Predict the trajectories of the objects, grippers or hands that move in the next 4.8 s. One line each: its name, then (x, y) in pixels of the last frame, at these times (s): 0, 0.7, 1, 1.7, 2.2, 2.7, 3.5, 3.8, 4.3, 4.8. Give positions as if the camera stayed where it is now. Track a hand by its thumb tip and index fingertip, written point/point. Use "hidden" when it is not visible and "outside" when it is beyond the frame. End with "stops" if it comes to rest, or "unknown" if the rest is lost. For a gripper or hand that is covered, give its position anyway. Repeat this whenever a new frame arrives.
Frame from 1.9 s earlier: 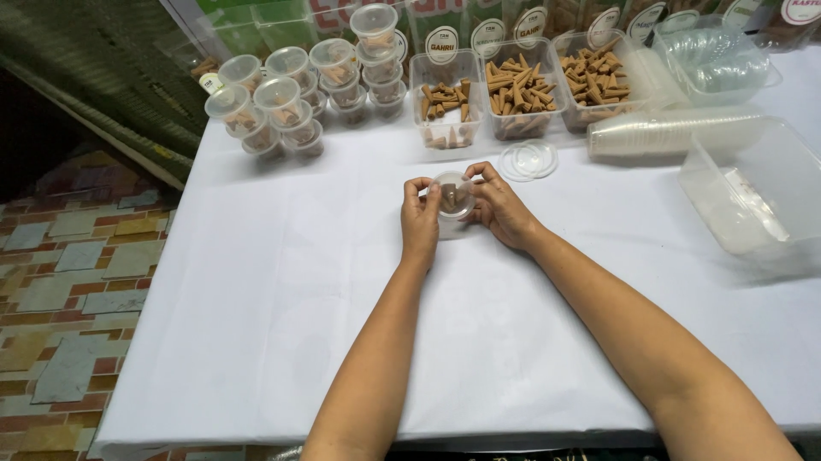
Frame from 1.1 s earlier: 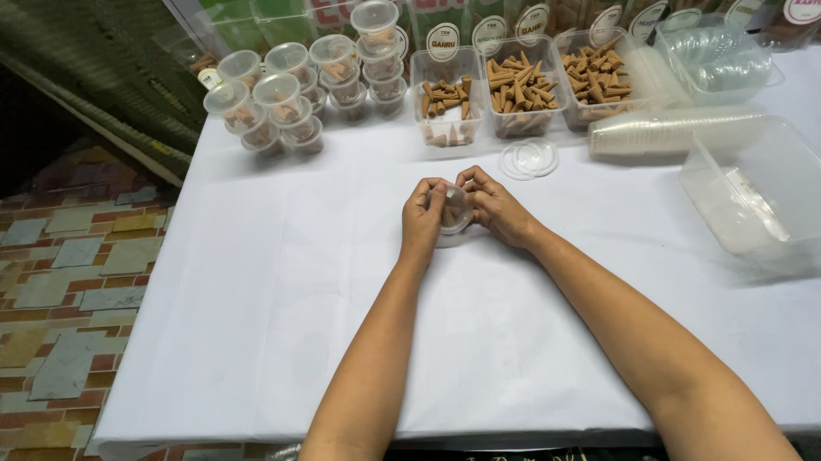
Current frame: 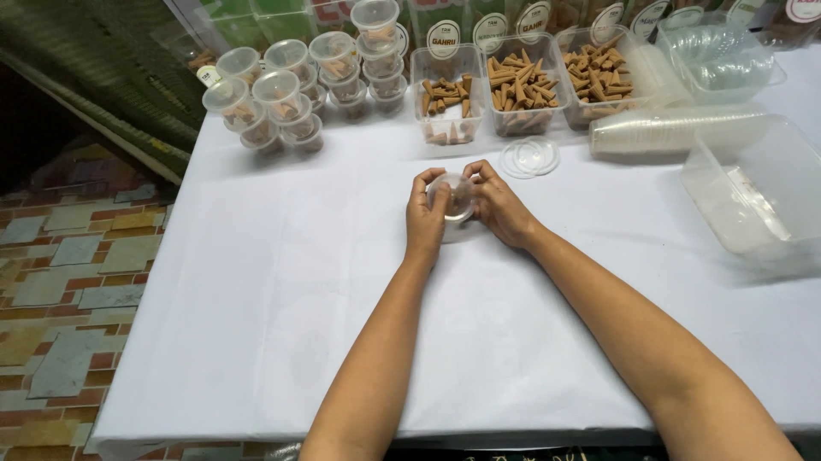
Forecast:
small clear plastic cup: (454, 201) (455, 195) (454, 205) (458, 194) (456, 198) (456, 195) (458, 204) (448, 191) (395, 169) (353, 143)
round clear plastic lid: (453, 197) (454, 190) (453, 200) (457, 189) (455, 194) (455, 190) (457, 200) (447, 188) (395, 164) (351, 136)
left hand: (445, 182)/(443, 174) (441, 186)/(437, 181) (443, 179)/(452, 178) (446, 191)/(437, 182) (443, 186)/(444, 181) (438, 183)/(437, 182) (449, 185)/(449, 175) (444, 192)/(424, 176) (375, 178)/(372, 160) (319, 158)/(315, 150)
right hand: (467, 187)/(461, 176) (470, 182)/(466, 171) (464, 189)/(460, 178) (469, 179)/(466, 168) (471, 182)/(466, 172) (470, 182)/(467, 171) (470, 186)/(465, 176) (460, 189)/(461, 170) (402, 178)/(413, 158) (364, 141)/(370, 131)

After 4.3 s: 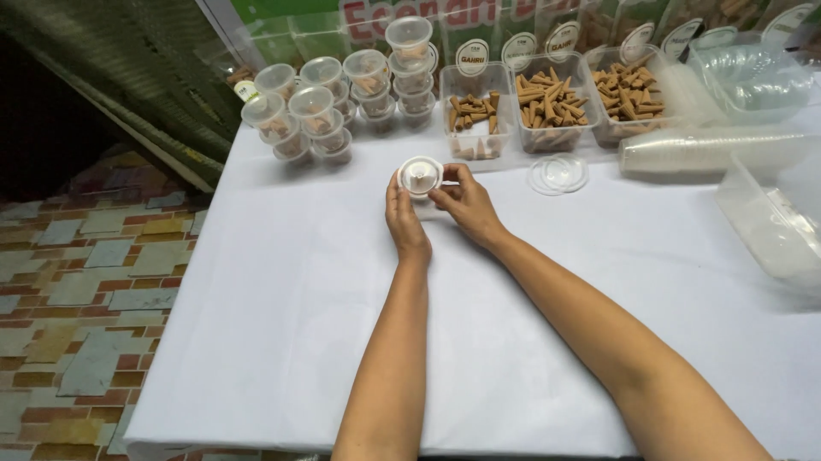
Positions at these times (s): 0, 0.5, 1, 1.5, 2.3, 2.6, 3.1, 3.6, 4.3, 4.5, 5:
small clear plastic cup: (421, 181) (379, 155) (373, 152) stops
round clear plastic lid: (421, 175) (378, 148) (372, 144) stops
left hand: (401, 189)/(397, 172) (347, 168)/(342, 160) (345, 168)/(340, 159) (346, 166)/(339, 158) (389, 161)/(361, 151) (480, 177)/(465, 160) (629, 189)/(651, 146) (612, 174)/(654, 136) (482, 188)/(449, 161) stops
right hand: (428, 190)/(438, 170) (390, 153)/(396, 143) (391, 144)/(388, 138) (393, 148)/(391, 130) (420, 190)/(409, 160) (624, 169)/(615, 142) (662, 161)/(678, 120) (672, 164)/(684, 121) (567, 120)/(553, 101) (480, 112)/(479, 102) (466, 139)/(460, 122)

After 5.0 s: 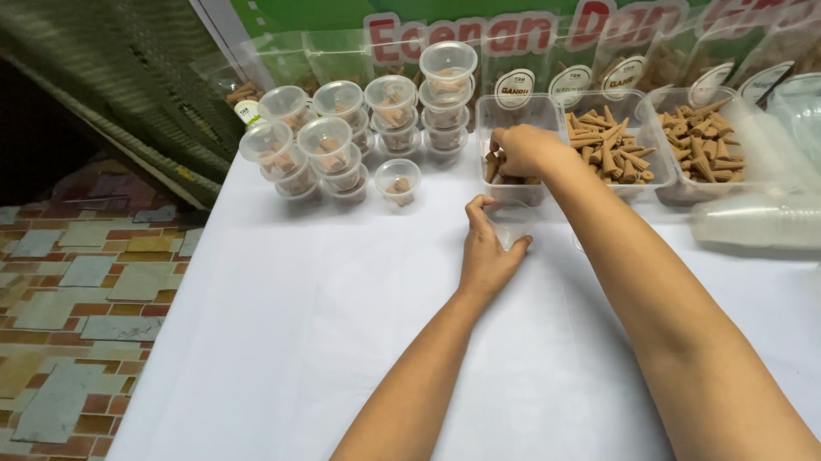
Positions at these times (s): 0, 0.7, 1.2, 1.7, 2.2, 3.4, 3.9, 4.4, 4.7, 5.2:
brown incense cone: hidden (515, 151) (498, 214) (504, 220) (504, 218) hidden (510, 218) stops
right hand: (505, 174)/(497, 153) (519, 154)/(514, 148) (513, 219)/(505, 220) (529, 136)/(534, 149) (499, 169)/(511, 192) (519, 221)/(515, 217) (522, 179)/(519, 178) (494, 172)/(514, 199) (495, 172)/(527, 205) (496, 158)/(518, 192)

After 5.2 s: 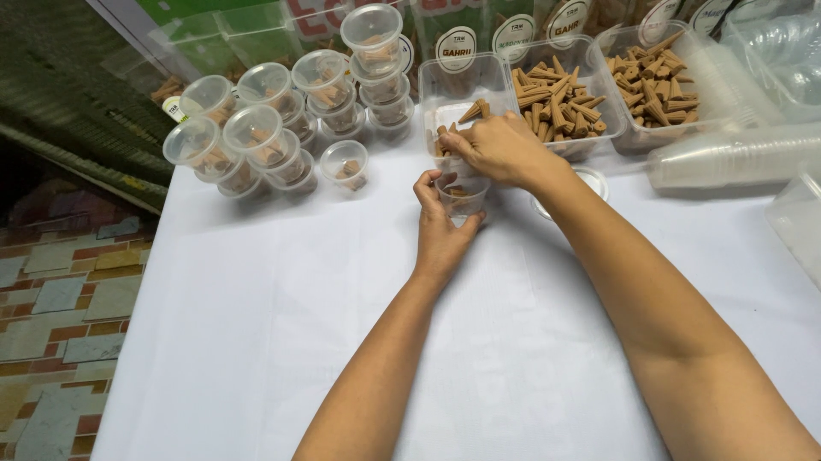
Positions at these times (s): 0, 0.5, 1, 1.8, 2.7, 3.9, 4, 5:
small clear plastic cup: (462, 197) (465, 200) (463, 196) (465, 198) (464, 192) (481, 244) (477, 247) (459, 248)
round clear plastic lid: hidden hidden hidden hidden hidden (486, 235) (484, 236) (458, 240)
left hand: (482, 213)/(442, 171) (487, 215)/(446, 172) (485, 216)/(445, 173) (482, 215)/(442, 172) (483, 212)/(442, 172) (482, 257)/(459, 221) (465, 250)/(457, 221) (437, 233)/(442, 217)
right hand: (435, 132)/(468, 164) (462, 184)/(457, 179) (459, 137)/(462, 140) (438, 142)/(468, 157) (496, 164)/(493, 156) (482, 259)/(492, 212) (480, 261)/(492, 210) (478, 236)/(474, 214)

